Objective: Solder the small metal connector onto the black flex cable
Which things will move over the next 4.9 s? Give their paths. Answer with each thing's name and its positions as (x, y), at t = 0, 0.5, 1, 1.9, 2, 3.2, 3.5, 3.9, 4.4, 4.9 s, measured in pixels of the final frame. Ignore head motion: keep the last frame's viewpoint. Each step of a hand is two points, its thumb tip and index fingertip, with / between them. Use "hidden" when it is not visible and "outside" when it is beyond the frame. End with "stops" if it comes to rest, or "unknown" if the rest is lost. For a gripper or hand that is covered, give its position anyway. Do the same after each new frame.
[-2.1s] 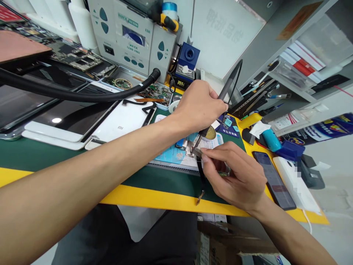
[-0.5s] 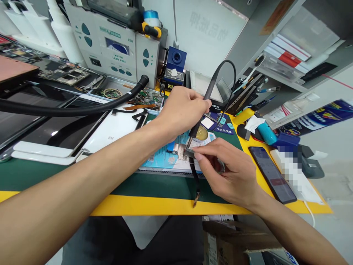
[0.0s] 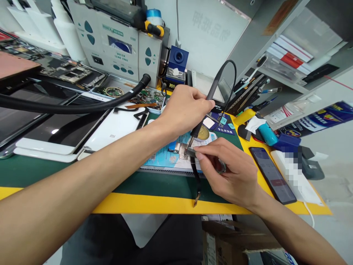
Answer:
small flat metal piece: (191, 152) (191, 152) (197, 149) (249, 125) (244, 127) (219, 135) (224, 132) (224, 136) (200, 153) (194, 152)
right hand: (202, 156)/(194, 156) (202, 155)/(194, 155) (204, 150)/(199, 151) (244, 128)/(244, 131) (243, 129)/(239, 131) (225, 135)/(217, 134) (227, 131)/(226, 135) (226, 137)/(226, 139) (209, 152)/(206, 154) (202, 153)/(198, 154)

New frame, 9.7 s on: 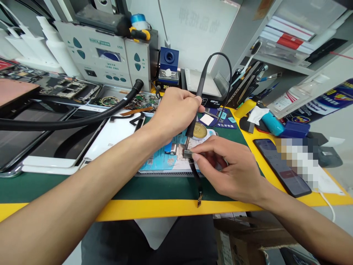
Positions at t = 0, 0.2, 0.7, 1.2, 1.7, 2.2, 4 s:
black soldering iron: (195, 110) (195, 110) (188, 109) (211, 57) (183, 17) (167, 41) (172, 57)
small flat metal piece: (188, 154) (187, 154) (232, 108) (239, 102) (248, 105) (283, 93) (255, 94)
left hand: (201, 100)/(203, 112) (201, 100)/(203, 111) (197, 87)/(201, 92) (232, 45)/(216, 51) (198, 19)/(194, 15) (182, 41)/(176, 31) (170, 62)/(164, 52)
right hand: (198, 156)/(193, 158) (199, 156)/(194, 159) (237, 109)/(236, 110) (244, 103)/(236, 106) (258, 104)/(247, 107) (298, 93)/(281, 98) (265, 94)/(252, 96)

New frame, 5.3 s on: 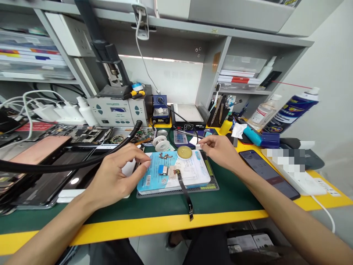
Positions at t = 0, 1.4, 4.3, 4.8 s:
small flat metal piece: (199, 146) (207, 143) hidden hidden
white toothbrush: (216, 99) (216, 99) (223, 95) (193, 158)
left hand: (147, 164)/(148, 166) (162, 175)/(164, 169) unknown
right hand: (203, 145)/(199, 146) (210, 143)/(210, 140) (220, 93)/(226, 91) unknown

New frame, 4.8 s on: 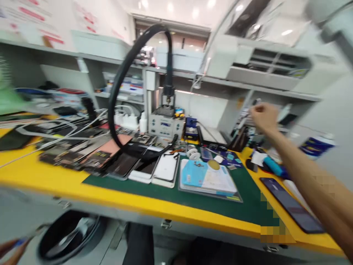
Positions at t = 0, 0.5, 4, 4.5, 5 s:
black flex cable with connector: hidden (39, 233) (25, 236) (23, 238) (29, 235)
white toothbrush: (220, 172) (170, 255) (57, 230) (48, 236) (51, 237)

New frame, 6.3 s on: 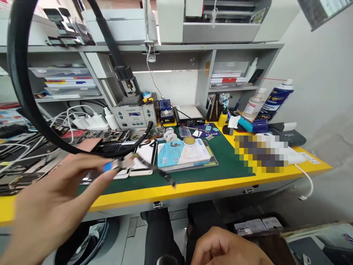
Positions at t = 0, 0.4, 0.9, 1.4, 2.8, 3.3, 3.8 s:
black flex cable with connector: (150, 165) (188, 153) (188, 158) stops
white toothbrush: (168, 262) (188, 237) (208, 138) (212, 127) (211, 140) stops
metal tweezers: (194, 130) (194, 130) (194, 130) (194, 130) (197, 129) (209, 132) (230, 136)
left hand: (122, 167)/(119, 163) (172, 153)/(169, 151) (170, 156)/(169, 150) (165, 156)/(166, 150) (161, 158)/(164, 154) (164, 161)/(165, 155) (167, 158)/(167, 151)
right hand: outside (218, 249)/(207, 253) (215, 142)/(215, 146) (214, 130)/(214, 132) (197, 130)/(197, 126) unknown

